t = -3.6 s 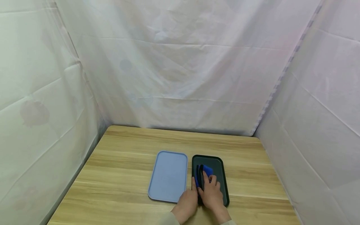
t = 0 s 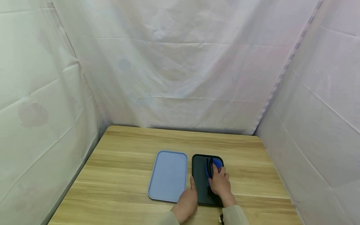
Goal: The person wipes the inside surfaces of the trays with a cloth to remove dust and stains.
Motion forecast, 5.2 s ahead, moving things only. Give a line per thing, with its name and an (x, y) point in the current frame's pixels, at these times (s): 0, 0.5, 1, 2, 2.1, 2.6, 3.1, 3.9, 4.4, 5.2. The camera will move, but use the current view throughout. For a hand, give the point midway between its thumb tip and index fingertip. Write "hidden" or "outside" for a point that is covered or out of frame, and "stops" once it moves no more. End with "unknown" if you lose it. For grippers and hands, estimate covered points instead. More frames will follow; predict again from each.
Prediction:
blue and black folded cloth: (214, 170) (214, 168) (214, 167) (206, 166) (205, 166) (203, 167) (203, 167) (203, 170) (203, 172) (203, 176)
right hand: (212, 172) (211, 169) (210, 167) (201, 167) (200, 167) (198, 168) (198, 169) (198, 173) (198, 176) (198, 178)

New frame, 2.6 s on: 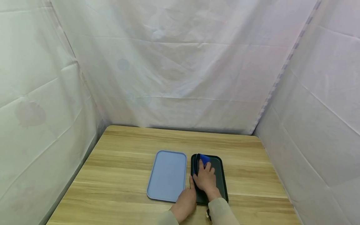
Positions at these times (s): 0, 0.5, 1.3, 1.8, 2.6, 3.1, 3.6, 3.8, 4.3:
blue and black folded cloth: (202, 166) (202, 167) (202, 170) (202, 172) (202, 175) stops
right hand: (197, 168) (197, 169) (197, 173) (197, 175) (197, 178) (198, 179) stops

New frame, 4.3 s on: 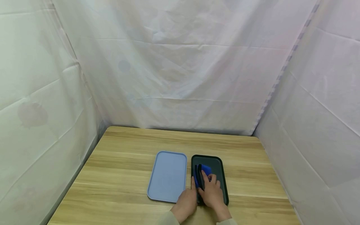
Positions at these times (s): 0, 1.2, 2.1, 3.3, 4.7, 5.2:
blue and black folded cloth: (204, 177) (208, 177) (211, 175) (211, 172) (211, 169) (208, 169)
right hand: (200, 181) (206, 181) (208, 178) (208, 173) (207, 170) (204, 170)

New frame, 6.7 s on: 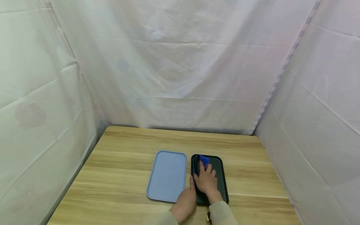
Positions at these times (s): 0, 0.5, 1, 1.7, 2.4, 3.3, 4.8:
blue and black folded cloth: (202, 167) (202, 168) (202, 170) (202, 173) (202, 175) (202, 176) (210, 177)
right hand: (197, 168) (197, 170) (197, 172) (197, 175) (197, 177) (199, 179) (208, 179)

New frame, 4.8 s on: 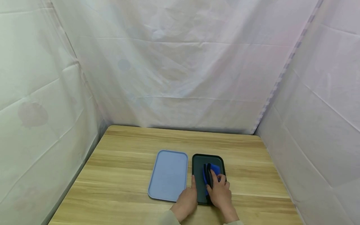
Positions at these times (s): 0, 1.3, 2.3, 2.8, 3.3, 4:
blue and black folded cloth: (212, 176) (221, 171) (234, 165) stops
right hand: (209, 179) (223, 174) (237, 167) (233, 168) (234, 164) (229, 162)

